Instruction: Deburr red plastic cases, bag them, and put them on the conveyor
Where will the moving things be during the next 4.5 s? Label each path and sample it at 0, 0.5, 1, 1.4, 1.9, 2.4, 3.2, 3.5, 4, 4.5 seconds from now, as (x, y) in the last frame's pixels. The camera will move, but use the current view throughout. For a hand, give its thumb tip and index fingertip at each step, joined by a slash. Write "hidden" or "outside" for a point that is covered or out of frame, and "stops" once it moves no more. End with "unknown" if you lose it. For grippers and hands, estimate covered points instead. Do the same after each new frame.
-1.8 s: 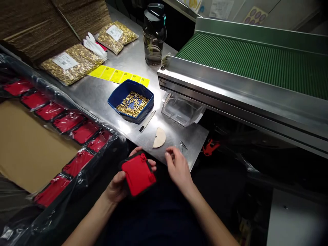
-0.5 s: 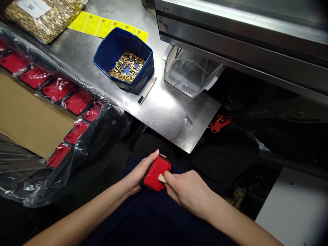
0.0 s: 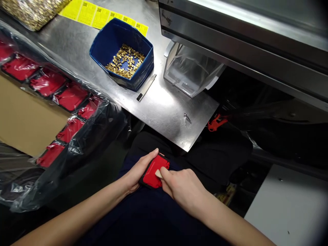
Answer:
red and black plastic case: (155, 172) (153, 171) (151, 169) (150, 170) (151, 168) (153, 169) (144, 163) (139, 157) (129, 153) (134, 156)
beige half-round deburring pad: (159, 174) (157, 173) (158, 169) (156, 175) (156, 176) (154, 179) (164, 128) (163, 105) stops
orange air blow gun: (217, 122) (217, 122) (217, 122) (217, 122) (217, 122) (217, 122) (217, 122) (218, 120) (214, 139) (157, 164)
left hand: (158, 149)/(165, 159) (158, 149)/(164, 158) (155, 149)/(163, 159) (155, 148)/(162, 160) (155, 146)/(163, 157) (161, 148)/(166, 164) (144, 143)/(155, 148) (134, 138)/(146, 140) (126, 141)/(132, 135) (133, 147)/(135, 137)
right hand: (164, 179)/(167, 183) (162, 180)/(165, 184) (162, 178)/(163, 180) (162, 178)/(164, 180) (161, 177)/(164, 178) (162, 178)/(159, 181) (161, 127)/(164, 126) (216, 122)/(210, 118) (220, 140)/(208, 133) (155, 170)/(165, 165)

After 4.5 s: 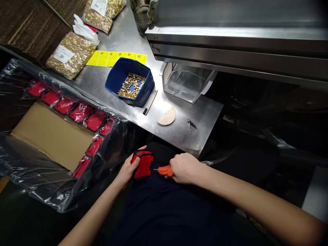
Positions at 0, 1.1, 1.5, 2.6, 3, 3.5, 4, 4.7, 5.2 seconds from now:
red and black plastic case: (143, 164) (186, 140) (185, 133) (180, 129) stops
orange air blow gun: (166, 171) (226, 122) (222, 121) (227, 120) stops
small clear plastic bag: hidden hidden hidden hidden (182, 88) (194, 115) (214, 139) (186, 148) (150, 148)
left hand: (142, 156)/(146, 147) (181, 135)/(178, 127) (182, 129)/(178, 122) (190, 66)/(185, 67) (180, 88)/(177, 97) (187, 113)/(186, 119) (211, 146)/(212, 138) (178, 145)/(172, 149) (146, 146)/(144, 153)
right hand: (166, 177)/(175, 172) (228, 125)/(224, 119) (220, 125)/(219, 118) (246, 149)/(241, 146) (199, 121)/(200, 115) (198, 127)/(202, 119) (207, 135)/(208, 142) (188, 136)/(194, 145) (181, 142)/(176, 144)

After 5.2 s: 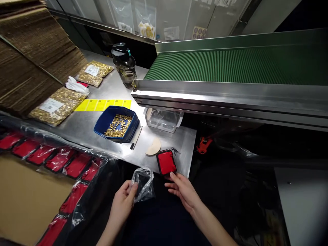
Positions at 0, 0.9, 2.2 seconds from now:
red and black plastic case: (166, 163) (168, 193) (194, 170)
small clear plastic bag: (143, 184) (162, 181) (186, 169)
left hand: (139, 183)/(137, 192) (160, 177)/(158, 183) (184, 191)/(188, 196)
right hand: (171, 172)/(168, 174) (174, 207)/(174, 207) (196, 178)/(191, 174)

